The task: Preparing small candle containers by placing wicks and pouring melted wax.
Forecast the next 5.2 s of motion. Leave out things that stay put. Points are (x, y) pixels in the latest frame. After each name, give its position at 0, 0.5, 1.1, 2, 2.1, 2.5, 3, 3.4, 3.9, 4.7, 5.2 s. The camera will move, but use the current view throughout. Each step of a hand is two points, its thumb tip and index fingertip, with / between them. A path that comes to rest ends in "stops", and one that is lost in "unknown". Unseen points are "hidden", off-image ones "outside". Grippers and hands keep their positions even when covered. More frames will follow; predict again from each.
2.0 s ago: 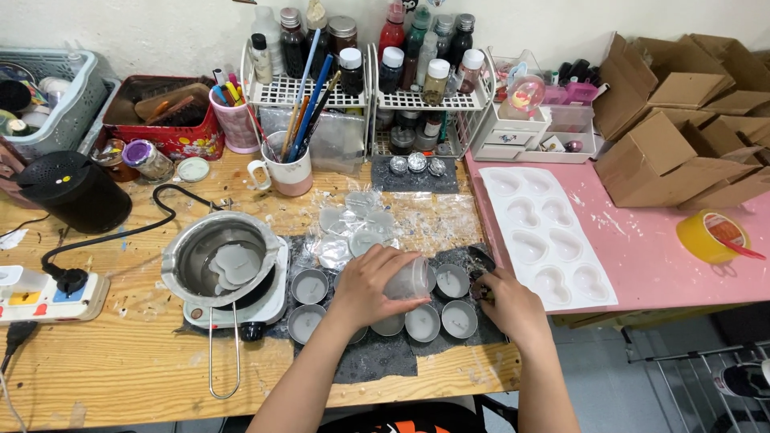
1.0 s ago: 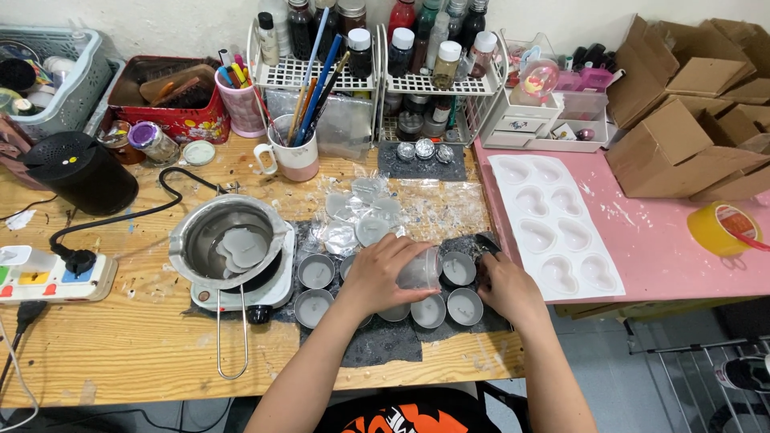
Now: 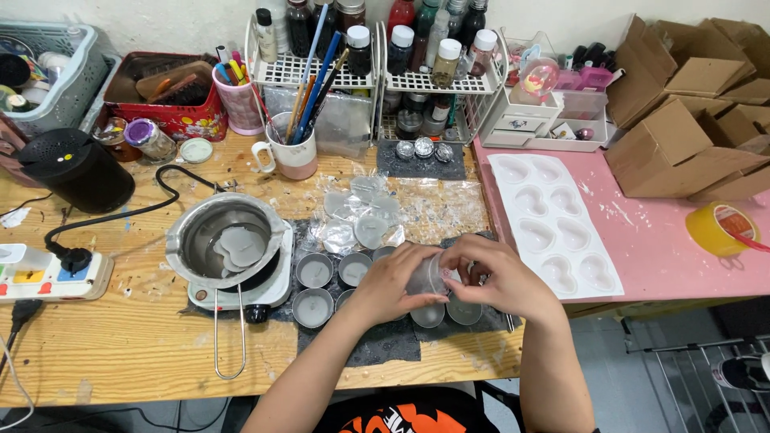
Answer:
left hand: (444, 307)/(436, 251) (445, 297)/(434, 242) (441, 288)/(420, 238) (443, 296)/(427, 248) (441, 295)/(429, 245) stops
right hand: (447, 284)/(446, 269) (472, 269)/(464, 258) (475, 283)/(480, 267) (437, 288)/(432, 274) (439, 284)/(438, 274) (458, 266)/(456, 256) (484, 270)/(485, 258) (480, 269)/(476, 255) (492, 265)/(490, 257) (484, 259)/(485, 248) (485, 254)/(482, 242)

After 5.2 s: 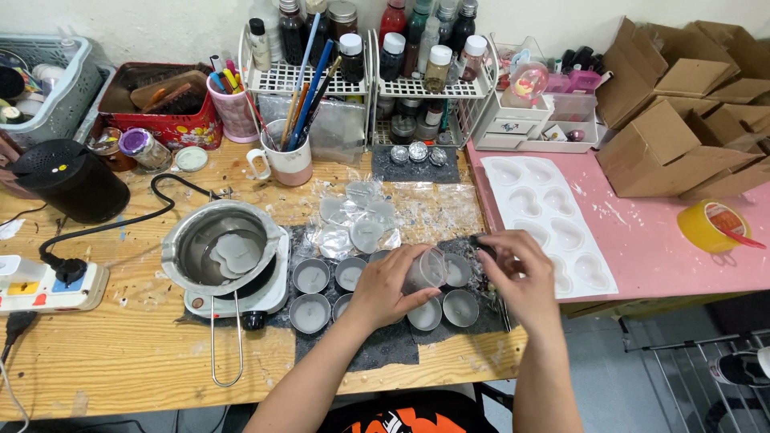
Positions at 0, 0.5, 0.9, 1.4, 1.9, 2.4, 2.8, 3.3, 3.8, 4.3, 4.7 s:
right hand: (480, 256)/(477, 244) (488, 292)/(484, 276) (483, 295)/(480, 279) (451, 268)/(451, 247) (488, 290)/(491, 276) (486, 273)/(488, 264) (456, 267)/(450, 253) (483, 285)/(487, 280) (452, 274)/(452, 258) (487, 278)/(488, 268) (489, 297)/(488, 290)

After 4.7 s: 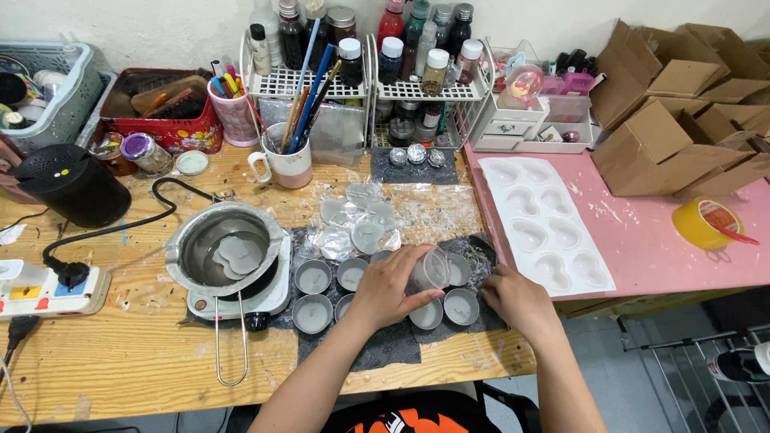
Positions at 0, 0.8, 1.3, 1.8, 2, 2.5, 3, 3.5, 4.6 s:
small clear plastic zip bag: (428, 271) (430, 273) (423, 267) (415, 265) (413, 263) (417, 261) (415, 261) (399, 154) (389, 149)
left hand: (443, 296)/(428, 245) (443, 296)/(429, 246) (440, 290)/(422, 241) (409, 250)/(412, 243) (405, 244)/(409, 240) (416, 254)/(415, 250) (399, 244)/(408, 249) (369, 229)/(370, 211) (442, 275)/(443, 264)
right hand: (488, 297)/(487, 290) (483, 273)/(485, 263) (447, 268)/(445, 248) (430, 249)/(427, 241) (421, 249)/(418, 243) (422, 258)/(425, 265) (429, 249)/(414, 247) (412, 155)/(406, 153) (506, 308)/(513, 305)

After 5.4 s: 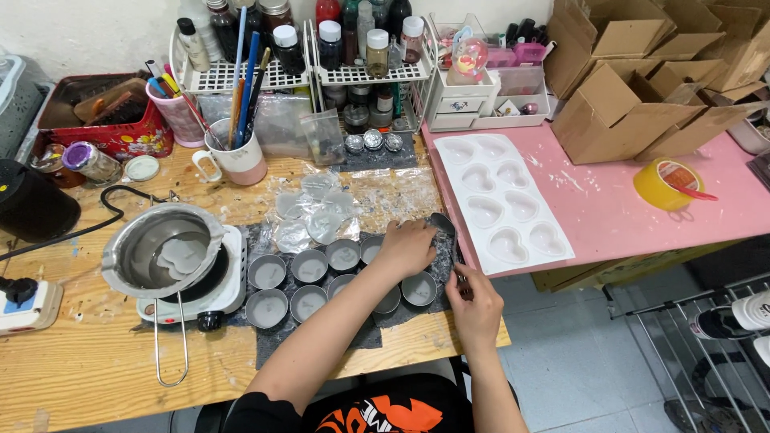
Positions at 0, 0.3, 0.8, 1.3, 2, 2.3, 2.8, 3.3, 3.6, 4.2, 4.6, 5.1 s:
metal spoon: (454, 244) (453, 243) (456, 229) (445, 212) (387, 210) (382, 209) (384, 219) stops
left hand: (432, 252)/(429, 236) (432, 254)/(427, 231) (431, 253)/(428, 236) (428, 271)/(418, 237) (375, 235)/(369, 213) (382, 244)/(378, 223) (437, 290)/(435, 265) (418, 292)/(420, 276) (391, 301)/(391, 283) (392, 315)/(368, 268) (400, 309)/(375, 268) (299, 371)/(308, 321)
right hand: (452, 275)/(459, 265) (447, 273)/(451, 257) (460, 239)/(463, 224) (459, 230)/(460, 219) (408, 223)/(403, 213) (407, 207)/(405, 203) (452, 291)/(447, 275) (451, 279)/(447, 269) (439, 255)/(434, 240) (405, 307)/(421, 267) (393, 266)/(409, 230) (408, 227)/(407, 211)

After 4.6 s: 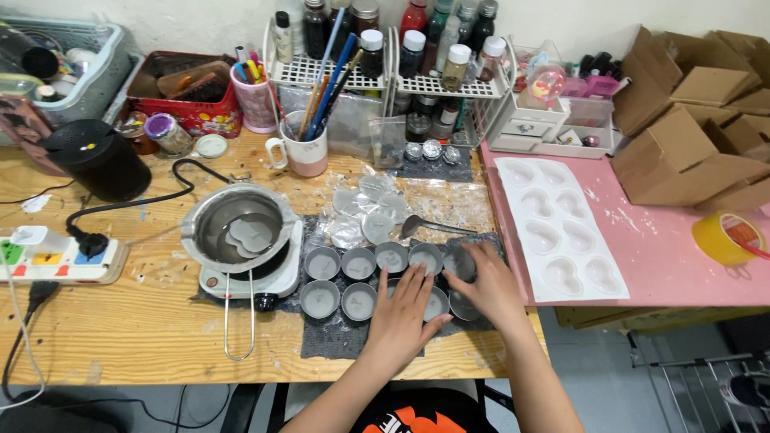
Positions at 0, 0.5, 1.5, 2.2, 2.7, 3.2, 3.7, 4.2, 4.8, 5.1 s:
metal spoon: (436, 226) (433, 227) (291, 207) (272, 227) (256, 248) (265, 244) (254, 245) (263, 231) (257, 244) (264, 221)
left hand: (450, 318)/(427, 273) (354, 363)/(362, 316) (244, 327)/(255, 347) (272, 329)/(269, 356) (279, 326)/(279, 353) (280, 319)/(286, 342) (287, 309)/(290, 338) stops
right hand: (445, 274)/(465, 241) (463, 238)/(462, 222) (330, 212)/(323, 202) (279, 233)/(272, 225) (268, 259)/(253, 250) (281, 248)/(275, 241) (271, 255)/(258, 247) (281, 243)/(270, 234) (274, 251)/(262, 244) (285, 246)/(263, 234)

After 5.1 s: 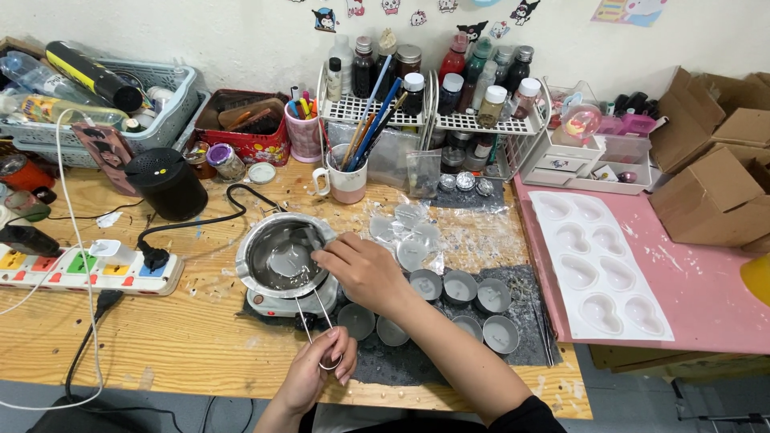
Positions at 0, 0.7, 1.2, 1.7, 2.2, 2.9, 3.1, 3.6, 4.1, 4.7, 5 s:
metal spoon: (315, 242) (304, 263) (306, 256) (320, 265) (322, 254) (327, 253) (329, 240) (318, 245) (315, 263) stops
right hand: (335, 266)/(317, 254) (326, 273)/(316, 266) (330, 267)/(313, 253) (337, 253)/(334, 249) (347, 244)/(353, 237) (351, 250)/(353, 247) (350, 241)/(351, 232) (333, 253)/(332, 246) (329, 257)/(324, 251) (348, 239)/(338, 245) (347, 251)/(340, 252)

